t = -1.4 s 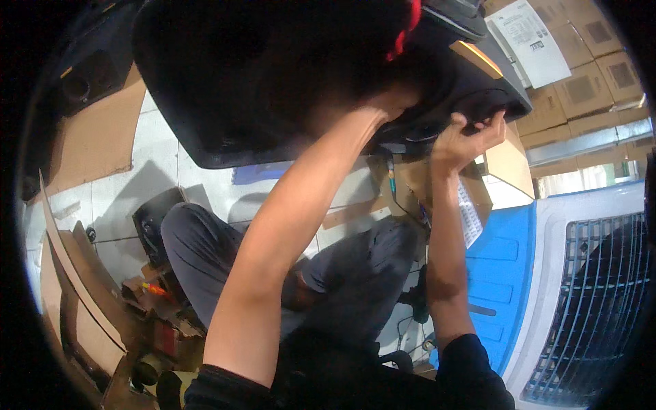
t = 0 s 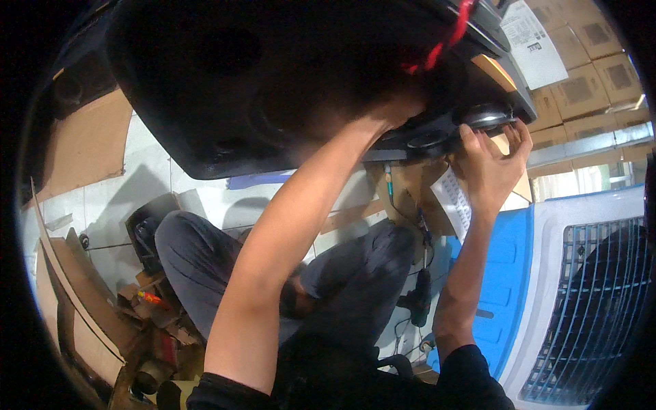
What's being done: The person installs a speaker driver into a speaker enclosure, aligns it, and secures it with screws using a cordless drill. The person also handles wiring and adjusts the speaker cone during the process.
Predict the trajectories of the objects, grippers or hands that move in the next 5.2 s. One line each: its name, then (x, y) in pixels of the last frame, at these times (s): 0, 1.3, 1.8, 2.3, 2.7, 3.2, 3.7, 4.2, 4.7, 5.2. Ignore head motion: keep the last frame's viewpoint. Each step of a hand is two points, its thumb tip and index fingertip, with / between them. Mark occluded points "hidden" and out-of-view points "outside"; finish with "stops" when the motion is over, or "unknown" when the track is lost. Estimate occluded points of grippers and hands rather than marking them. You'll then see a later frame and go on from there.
right hand: (463, 127)/(514, 122) (461, 118)/(493, 109) (451, 107)/(492, 98) (480, 104)/(488, 93) (485, 104)/(487, 96) (439, 198)/(463, 183) (475, 107)/(506, 101) (473, 110)/(479, 117) (485, 126)/(499, 120) (475, 120)/(480, 111)

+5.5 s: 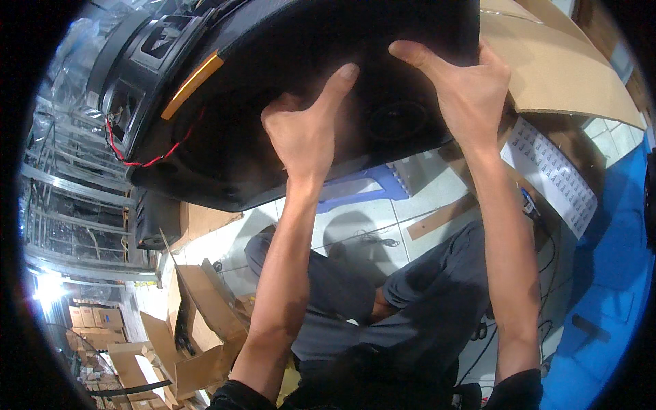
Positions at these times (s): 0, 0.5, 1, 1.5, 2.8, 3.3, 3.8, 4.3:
left hand: (351, 68)/(327, 107) (346, 72)/(332, 101) (357, 63)/(332, 101) (354, 67)/(332, 104) (350, 69)/(331, 99) (341, 70)/(323, 88) (316, 62)/(306, 68) (348, 70)/(328, 97)
right hand: (400, 45)/(423, 20) (400, 41)/(418, 25) (400, 45)/(417, 28) (397, 47)/(428, 36) (437, 63)/(455, 27) (582, 344)/(589, 332) (487, 352)/(518, 322) (502, 309)/(507, 300)

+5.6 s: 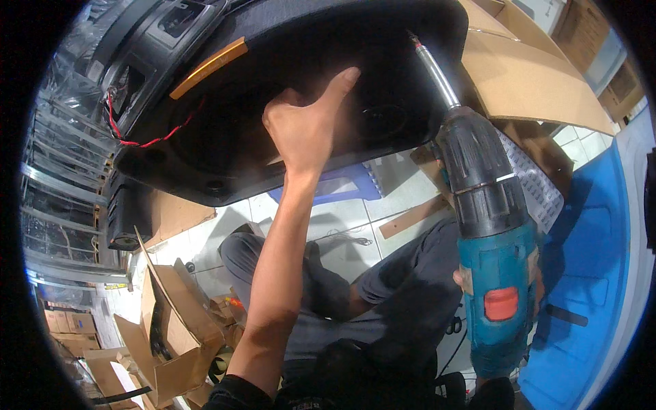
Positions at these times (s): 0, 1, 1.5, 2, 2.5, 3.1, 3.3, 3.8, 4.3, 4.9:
teal cordless drill: (494, 246) (499, 232) (500, 231) (506, 230) (508, 218) (501, 204) (497, 196) (510, 267) (448, 336) (416, 342)
left hand: (351, 76)/(322, 112) (359, 74)/(325, 116) (360, 76)/(326, 116) (358, 77)/(324, 114) (361, 74)/(326, 113) (359, 73)/(322, 116) (359, 71)/(319, 115) (357, 73)/(324, 116) (337, 228)/(342, 231) (336, 248)/(343, 243)
right hand: (468, 267)/(484, 228) (465, 266)/(491, 231) (465, 265)/(489, 232) (469, 271)/(493, 238) (470, 260)/(493, 229) (476, 253)/(498, 222) (480, 243)/(501, 213) (490, 292)/(502, 257) (443, 334)/(445, 332) (439, 324)/(397, 343)

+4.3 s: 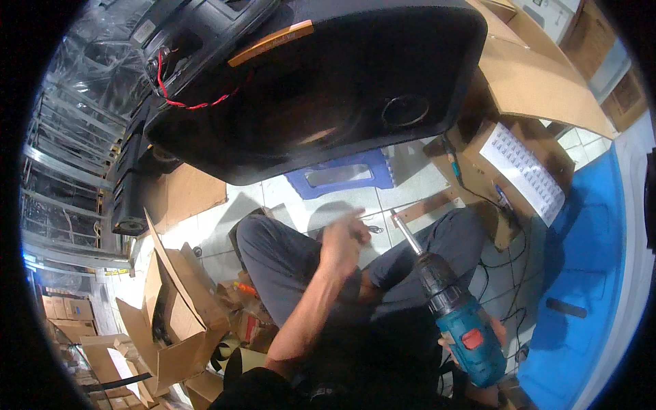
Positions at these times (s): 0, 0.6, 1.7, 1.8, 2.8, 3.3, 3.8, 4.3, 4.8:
teal cordless drill: (458, 318) (431, 318) (437, 321) (437, 320) (414, 326) (410, 327) (417, 327) (424, 328) (432, 329)
left hand: (355, 212)/(360, 215) (353, 230)/(359, 226) (358, 225)/(365, 216) (357, 225)/(365, 217) (351, 224)/(358, 213) (352, 227)/(357, 219) (351, 226)/(355, 223) (353, 227)/(356, 215) (357, 227)/(363, 215)
right hand: (453, 316)/(453, 318) (450, 307)/(409, 325) (461, 311)/(428, 325) (460, 312)/(427, 326) (413, 338)/(424, 313) (408, 370)/(422, 342) (426, 329)/(429, 307) (410, 345)/(428, 322) (414, 343)/(436, 327)

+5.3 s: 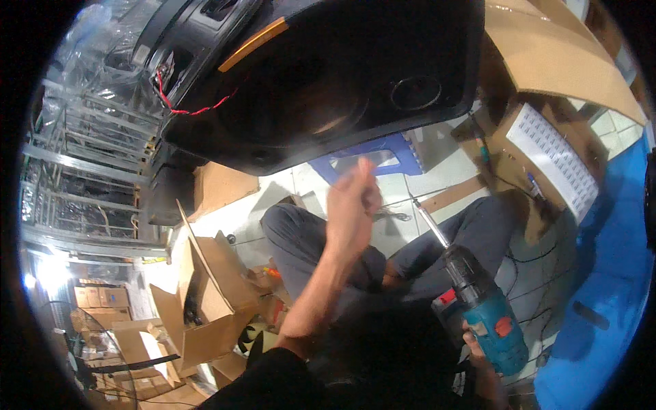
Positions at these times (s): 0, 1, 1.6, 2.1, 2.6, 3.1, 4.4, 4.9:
teal cordless drill: (486, 307) (481, 299) (489, 299) (506, 281) (492, 215) (489, 209) (475, 211) (468, 201)
small black screw: (406, 181) (417, 196) (422, 179) (415, 133) (398, 65) (394, 64) (405, 60) hidden
left hand: (362, 159)/(376, 165) (390, 55)/(368, 78) (385, 49)/(360, 82) (377, 45)/(357, 77) (372, 45)/(354, 85) (376, 47)/(360, 81) (386, 51)/(364, 85) (383, 52)/(363, 81)
right hand: (483, 311)/(466, 319) (447, 328)/(473, 310) (463, 320)/(473, 308) (477, 302)/(499, 277) (452, 253)/(480, 222) (445, 249)/(479, 213) (437, 239)/(471, 207) (442, 232)/(478, 193)

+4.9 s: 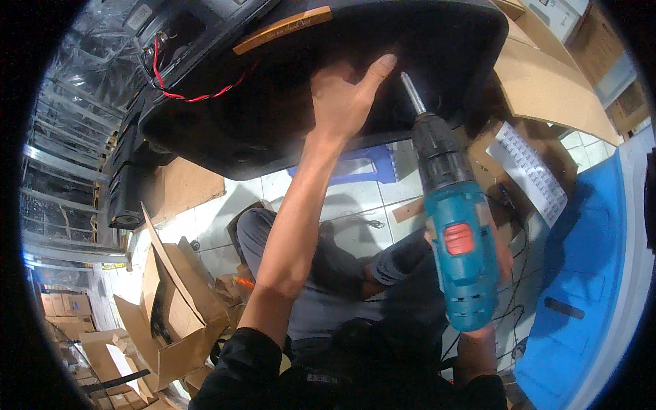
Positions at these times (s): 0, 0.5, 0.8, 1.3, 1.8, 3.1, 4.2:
teal cordless drill: (454, 210) (448, 258) (462, 308) (435, 308) (432, 309) (453, 308) (484, 226)
left hand: (397, 63)/(365, 89) (388, 59)/(365, 76) (331, 145)/(345, 148) (358, 232)/(364, 228) (349, 217)/(363, 227) (385, 171)/(407, 182) (436, 70)/(457, 75)
right hand: (431, 240)/(463, 203) (458, 270)/(475, 237) (450, 316)/(449, 299) (419, 334)/(440, 305) (410, 339)/(434, 309) (431, 323)/(453, 299) (467, 234)/(476, 219)

